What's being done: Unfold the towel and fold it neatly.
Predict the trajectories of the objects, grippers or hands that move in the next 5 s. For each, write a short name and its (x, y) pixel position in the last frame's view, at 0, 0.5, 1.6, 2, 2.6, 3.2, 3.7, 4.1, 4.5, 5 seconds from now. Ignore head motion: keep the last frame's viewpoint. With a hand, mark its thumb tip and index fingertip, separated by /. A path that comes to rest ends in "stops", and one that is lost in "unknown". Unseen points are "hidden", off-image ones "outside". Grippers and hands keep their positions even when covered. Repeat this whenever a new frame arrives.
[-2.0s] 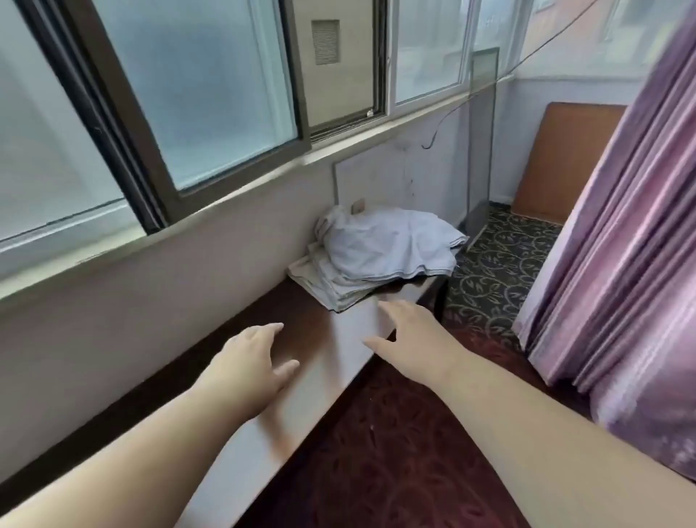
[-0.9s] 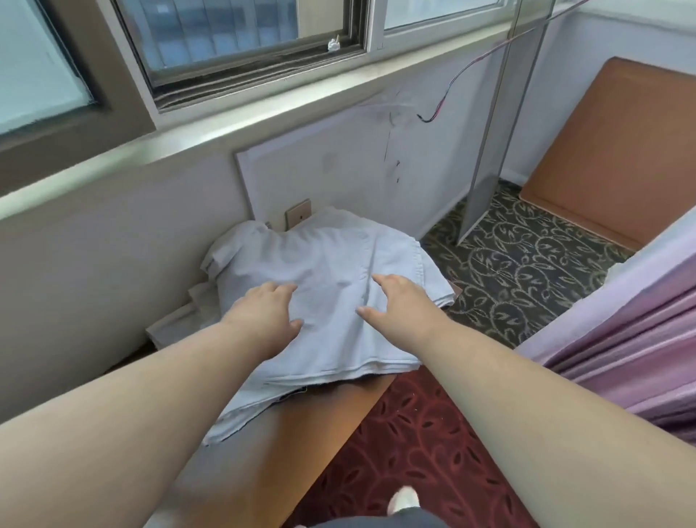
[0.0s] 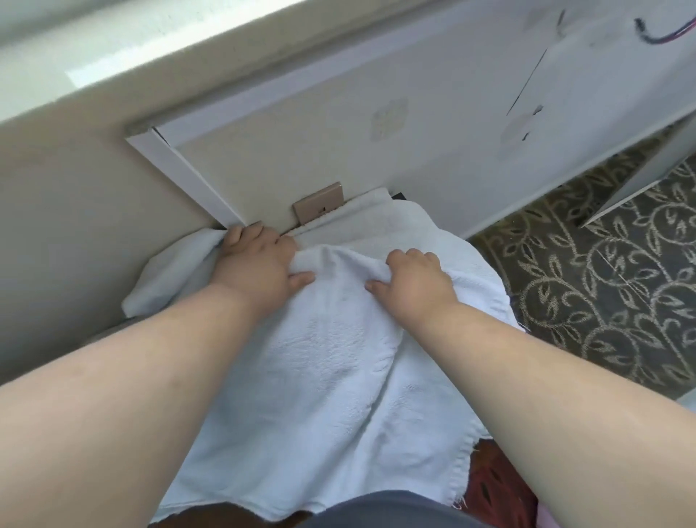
white towel with embossed lettering: (332, 370) (301, 389) outside outside outside outside outside outside outside outside
left hand: (314, 271)/(290, 250) (255, 287)/(244, 271) outside outside outside outside outside outside outside outside
right hand: (371, 277)/(392, 273) (347, 295)/(355, 300) unknown

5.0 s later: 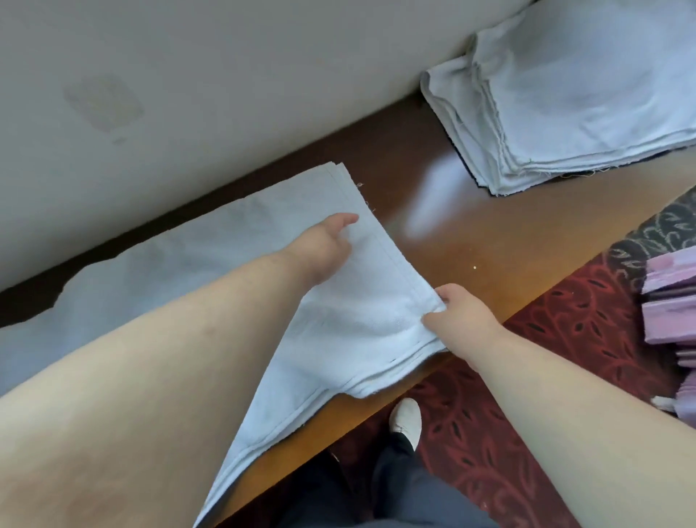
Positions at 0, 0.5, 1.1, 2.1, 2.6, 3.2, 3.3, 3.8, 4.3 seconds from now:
white towel with embossed lettering: (299, 332) (217, 344) (171, 398) (122, 421) (152, 420) (117, 407) (110, 410) (95, 405) (91, 429)
left hand: (339, 240)/(353, 212) (168, 378)/(153, 354) (15, 409)/(34, 402) outside/(4, 457) (25, 516)/outside outside outside outside outside
right hand: (432, 318)/(429, 303) (250, 339)/(250, 330) outside outside outside outside outside outside outside

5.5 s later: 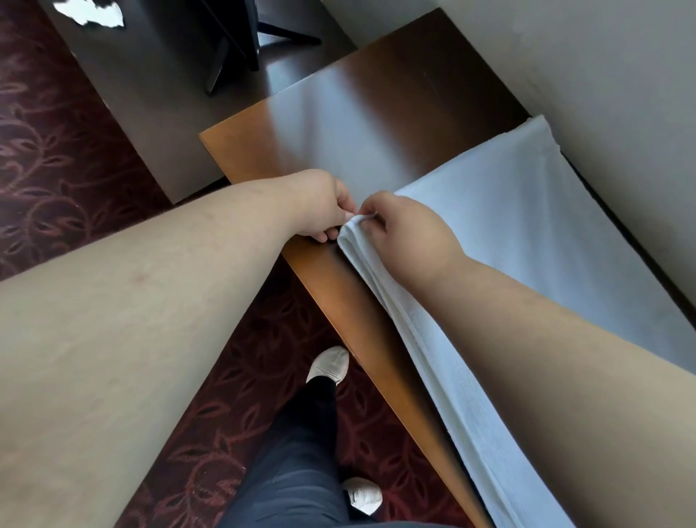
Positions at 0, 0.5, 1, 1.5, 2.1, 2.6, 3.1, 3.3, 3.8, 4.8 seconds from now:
white towel with embossed lettering: (549, 272) (587, 315) (591, 325) (593, 343) (584, 407) (581, 383) (565, 370) stops
left hand: (358, 210)/(358, 219) (411, 184)/(398, 179) (516, 127)/(510, 125) (433, 214)/(418, 175) (412, 269)/(400, 270) (446, 243)/(447, 242) (380, 288)/(379, 271) (371, 286)/(376, 264) (376, 268)/(371, 253) (335, 219)/(347, 221)
right hand: (369, 216)/(360, 213) (366, 268)/(369, 231) (364, 287)/(357, 232) (429, 380)/(457, 324) (400, 447)/(422, 401) (482, 329)/(439, 315) (462, 333)/(437, 325) (442, 342)/(427, 330) (430, 342)/(427, 342) (422, 348)/(417, 339)

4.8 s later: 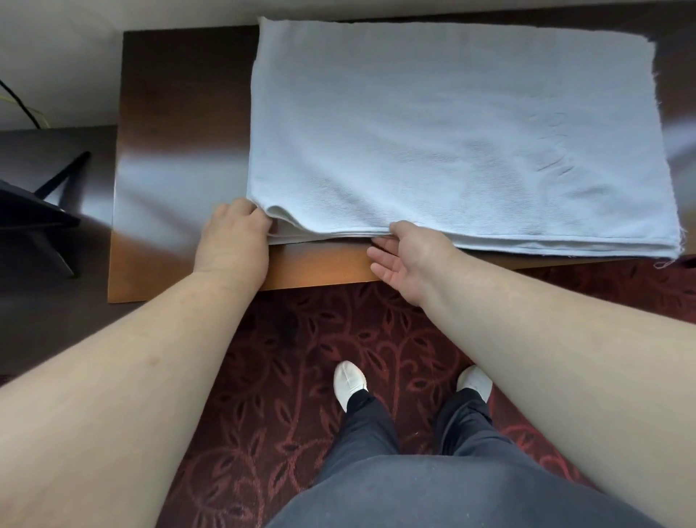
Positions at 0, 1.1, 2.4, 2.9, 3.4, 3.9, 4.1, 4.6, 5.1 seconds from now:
white towel with embossed lettering: (459, 133) (452, 134) (501, 139) (583, 154) (526, 145) (558, 146) (491, 101) (491, 119) (495, 126)
left hand: (251, 233)/(260, 225) (262, 134)/(250, 147) (608, 243)/(600, 213) (643, 54)/(622, 48) (614, 14)/(590, 17) (601, 99)/(599, 92) (585, 179)/(570, 164) (556, 207)/(547, 202) (559, 225)/(554, 222)
right hand: (391, 227)/(383, 227) (346, 238)/(333, 254) (683, 226)/(690, 234) (672, 193)/(676, 207) (665, 181)/(679, 183) (662, 166)/(673, 135) (602, 192)/(599, 174) (645, 196)/(625, 198) (654, 220)/(637, 222)

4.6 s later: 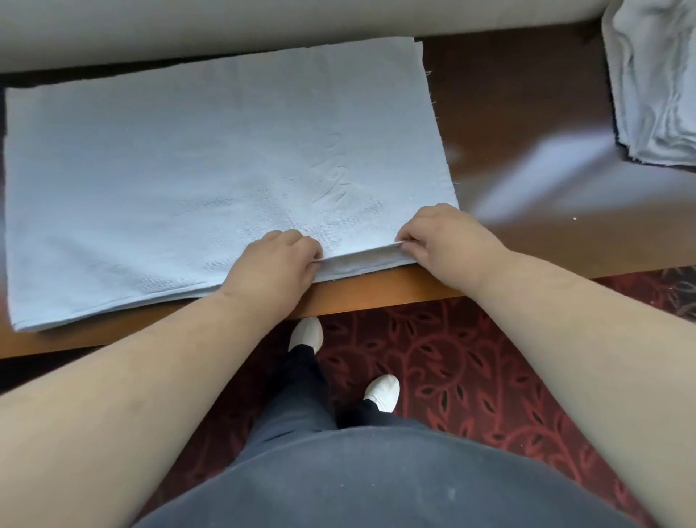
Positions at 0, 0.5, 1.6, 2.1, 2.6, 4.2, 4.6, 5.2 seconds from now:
white towel with embossed lettering: (223, 174) (224, 182) (319, 192) (282, 195) (288, 215) (313, 205) (238, 178) (85, 155)
left hand: (313, 258)/(315, 250) (322, 274)/(325, 270) (458, 31)/(405, 56) unknown
right hand: (405, 241)/(397, 242) (416, 266)/(405, 266) (426, 212)/(431, 214) (345, 209)/(351, 189) (313, 255)/(294, 239) (408, 237)/(417, 234) (300, 241)/(318, 217) outside

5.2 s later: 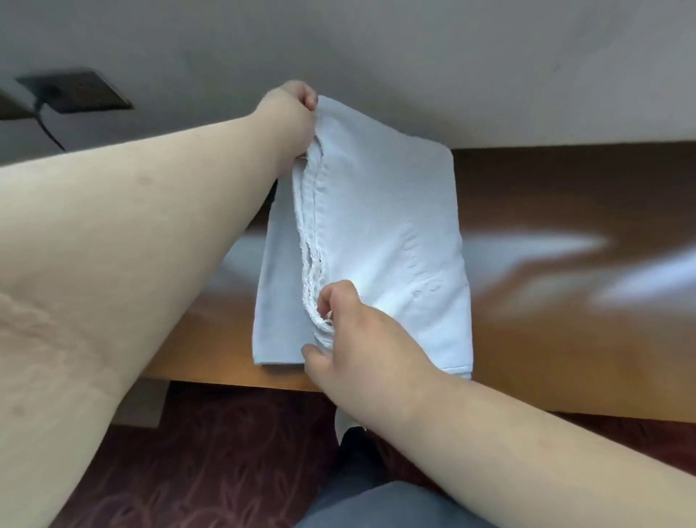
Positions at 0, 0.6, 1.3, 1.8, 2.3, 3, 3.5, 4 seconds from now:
white towel with embossed lettering: (375, 240) (345, 279) (377, 263) (387, 266) (385, 267) (389, 270) (390, 263) (389, 262)
left hand: (292, 129)/(307, 111) (296, 184)/(274, 148) (365, 258)/(379, 222) (365, 254)/(372, 232) (320, 187)/(322, 177) (329, 183)/(322, 184) (332, 166)/(319, 172) (331, 165)/(310, 175)
right hand: (304, 338)/(322, 309) (301, 233)/(300, 221) (433, 251)/(455, 222) (449, 312)/(459, 284) (446, 204)/(448, 187) (487, 201)/(503, 194) (499, 172)/(507, 182) (502, 173)/(513, 185)

